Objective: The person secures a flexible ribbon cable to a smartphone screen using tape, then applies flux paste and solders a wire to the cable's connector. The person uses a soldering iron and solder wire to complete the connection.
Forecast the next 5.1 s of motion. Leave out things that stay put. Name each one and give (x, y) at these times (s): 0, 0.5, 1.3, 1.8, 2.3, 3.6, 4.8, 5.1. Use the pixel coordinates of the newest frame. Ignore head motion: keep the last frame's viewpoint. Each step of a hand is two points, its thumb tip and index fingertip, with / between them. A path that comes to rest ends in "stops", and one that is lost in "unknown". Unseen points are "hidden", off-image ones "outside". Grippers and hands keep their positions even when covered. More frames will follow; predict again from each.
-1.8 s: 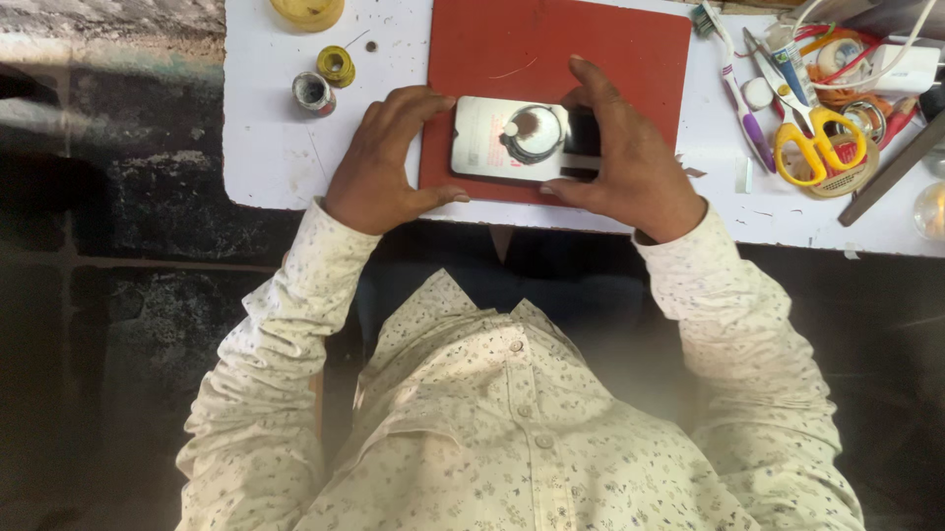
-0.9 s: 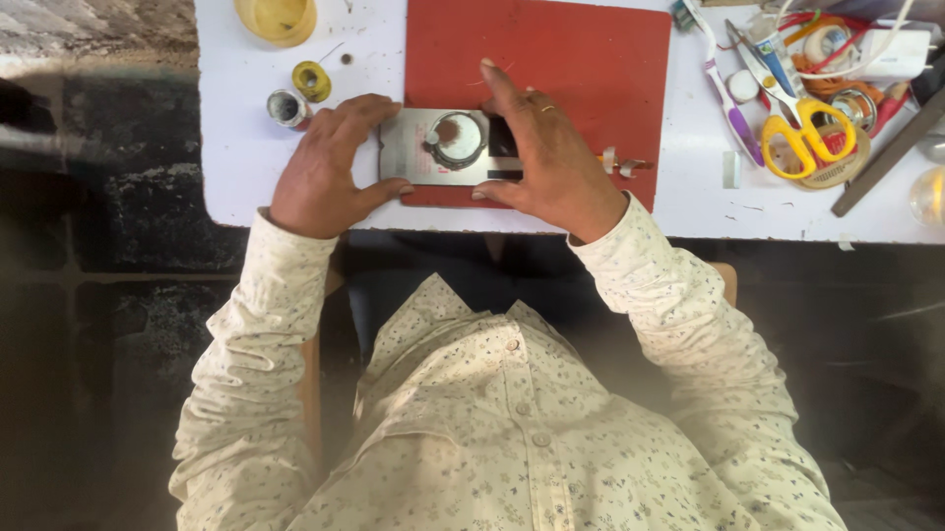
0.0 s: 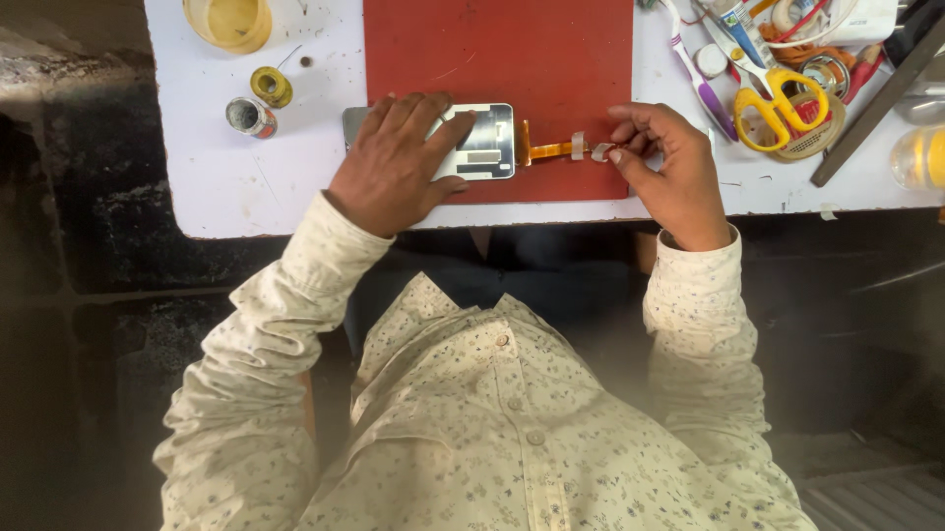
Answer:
phone screen with orange ribbon cable: (430, 142) (421, 145) (422, 149) (411, 146) (395, 146) stops
small piece of tape: (602, 150) (589, 154) (590, 158) (586, 150) stops
left hand: (463, 184)/(466, 113) (400, 174)/(442, 110) (353, 181)/(377, 92) (343, 190)/(360, 92) (390, 168)/(398, 141) (531, 194)/(545, 156) (530, 195)/(554, 154) (528, 195)/(555, 156)
right hand: (613, 155)/(612, 112) (601, 151)/(612, 74) (603, 157)/(631, 62) (603, 149)/(631, 61) (589, 150)/(624, 64) (590, 160)/(621, 65) (589, 166)/(585, 152) (583, 165)/(581, 154)

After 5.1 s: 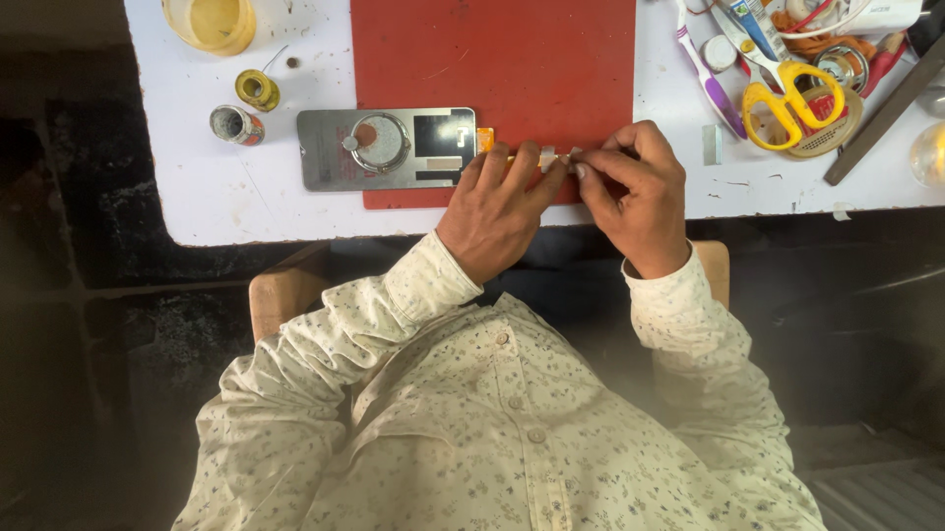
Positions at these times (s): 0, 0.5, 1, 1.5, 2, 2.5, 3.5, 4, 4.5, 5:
left hand: (527, 196)/(554, 156) (529, 196)/(553, 158) (529, 197)/(555, 157) (524, 196)/(556, 154) (548, 166)/(545, 160) (532, 190)/(542, 147) (535, 208)/(543, 151) stops
right hand: (583, 165)/(581, 154) (580, 151)/(583, 148) (577, 168)/(580, 148) (575, 169)/(575, 160) (571, 169)/(576, 163) (567, 187)/(572, 153) (557, 202)/(578, 153) (554, 221)/(575, 167) (575, 202)/(590, 166) (596, 157)/(611, 153)

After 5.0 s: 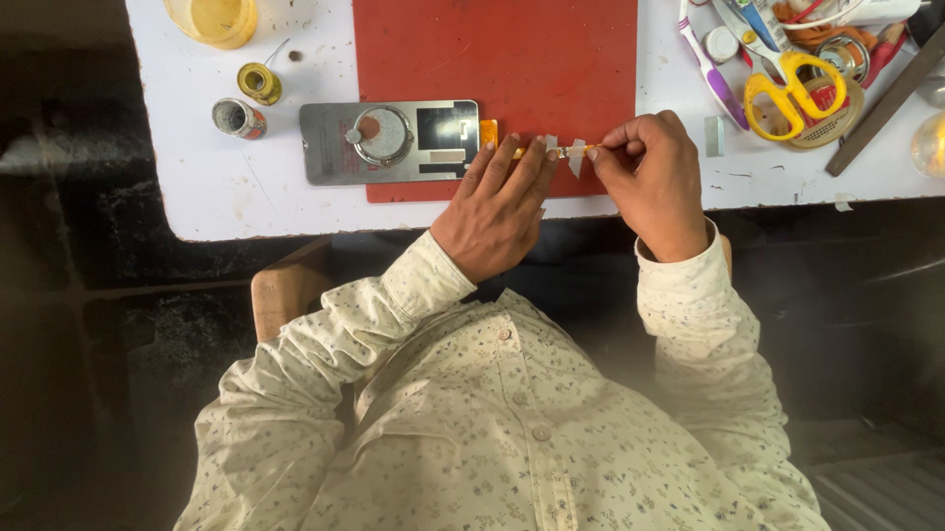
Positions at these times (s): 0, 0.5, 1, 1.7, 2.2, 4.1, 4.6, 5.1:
left hand: (535, 208)/(547, 151) (534, 209)/(547, 150) (530, 207)/(551, 150) (532, 202)/(554, 147) (541, 196)/(560, 147) (423, 235)/(416, 226) (440, 232)/(434, 226) (467, 237)/(463, 229)

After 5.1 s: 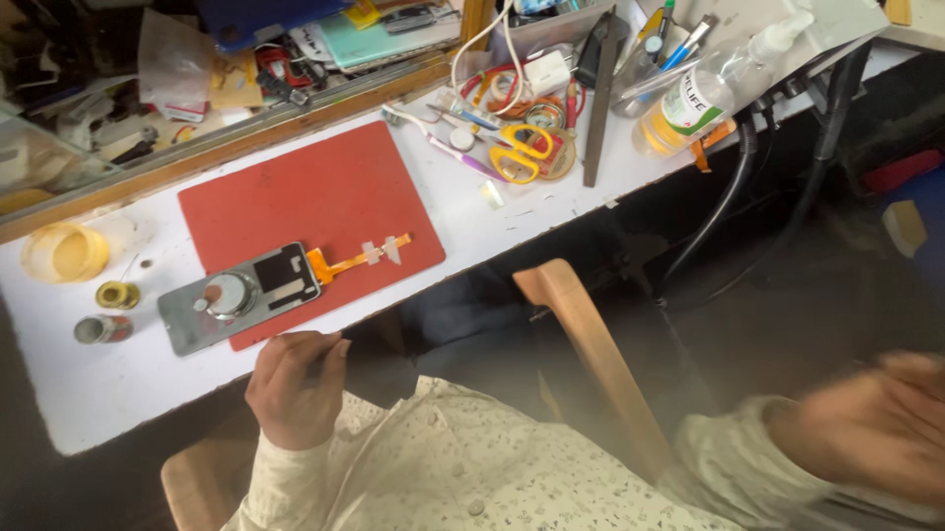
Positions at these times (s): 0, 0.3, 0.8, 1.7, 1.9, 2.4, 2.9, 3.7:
soldering iron: hidden (673, 265) (574, 237) (524, 243) (463, 227) (436, 229) (361, 209) (445, 217)
left hand: (339, 342)/(326, 338) (300, 368)/(284, 365) (304, 358)/(288, 353) (347, 357)/(336, 352) (348, 361)/(336, 358) (340, 361)/(324, 359) (342, 365)/(327, 363) (303, 364)/(288, 364)

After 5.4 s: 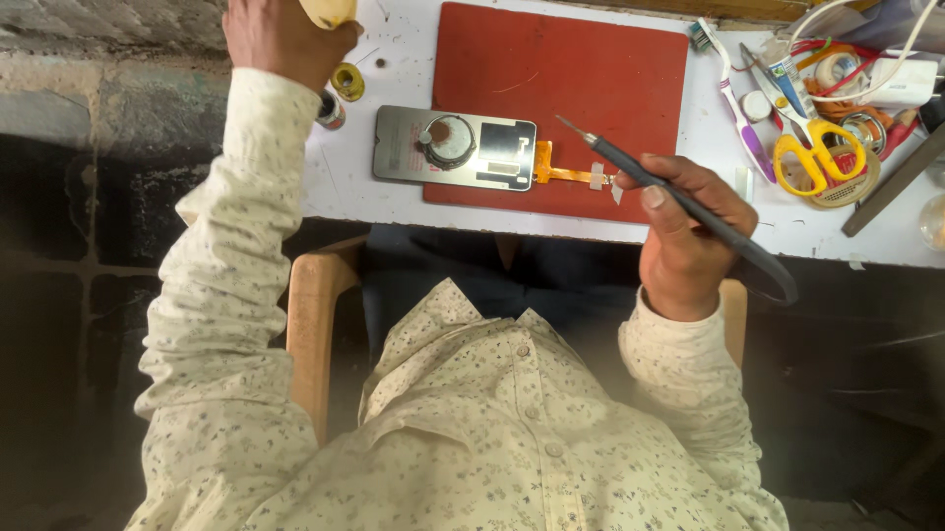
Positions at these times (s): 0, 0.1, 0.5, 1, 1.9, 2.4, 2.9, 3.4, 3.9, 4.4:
soldering iron: (664, 192) (645, 193) (579, 207) (682, 158) (722, 183) (732, 196) (743, 212) (674, 214) (664, 210) (663, 210)
round yellow tub: (325, 7) (346, 19) (491, 101) (387, 39) (286, 26) stops
yellow solder wire spool: (347, 81) (347, 81) (347, 81) (347, 81) (347, 81) (338, 48) (451, 156) (520, 169) (538, 175) (541, 175)
right hand: (650, 190)/(652, 162) (627, 189)/(632, 160) (548, 179)/(559, 150) (723, 164)/(693, 152) (758, 192)/(737, 173) (768, 208)/(745, 188) (774, 225)/(755, 205) (701, 219)/(680, 202) (691, 208)/(663, 197) (691, 210)/(663, 198)

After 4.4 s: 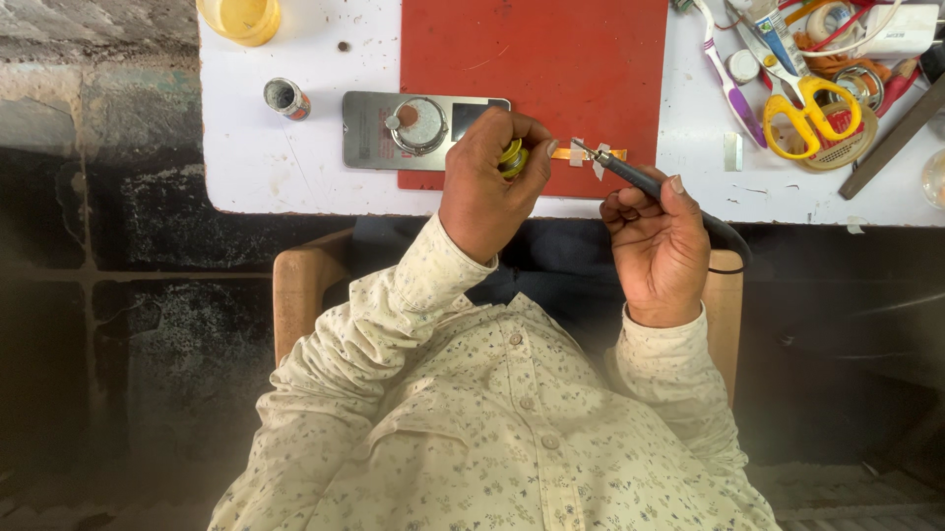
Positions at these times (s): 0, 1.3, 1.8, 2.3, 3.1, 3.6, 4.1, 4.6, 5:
soldering iron: (650, 184) (648, 186) (647, 186) (651, 189) (547, 187) (485, 161) (505, 185) (549, 215) (543, 230)
yellow solder wire spool: (512, 156) (524, 156) (535, 153) (450, 96) (328, 13) stops
blue flux paste syringe: (774, 44) (774, 44) (774, 44) (774, 44) (774, 44) (774, 44) (715, 122) (659, 196) (636, 212)
left hand: (552, 145)/(540, 141) (556, 144)/(548, 141) (566, 140)/(558, 134) outside (556, 201)/(574, 200) (520, 196)/(525, 203) (569, 224)/(569, 200) (596, 229)/(596, 188) (576, 234)/(574, 218)
right hand: (679, 182)/(650, 172) (678, 184)/(648, 174) (679, 186)/(649, 174) (681, 193)/(652, 180) (542, 231)/(567, 179) (753, 82)/(774, 67) unknown

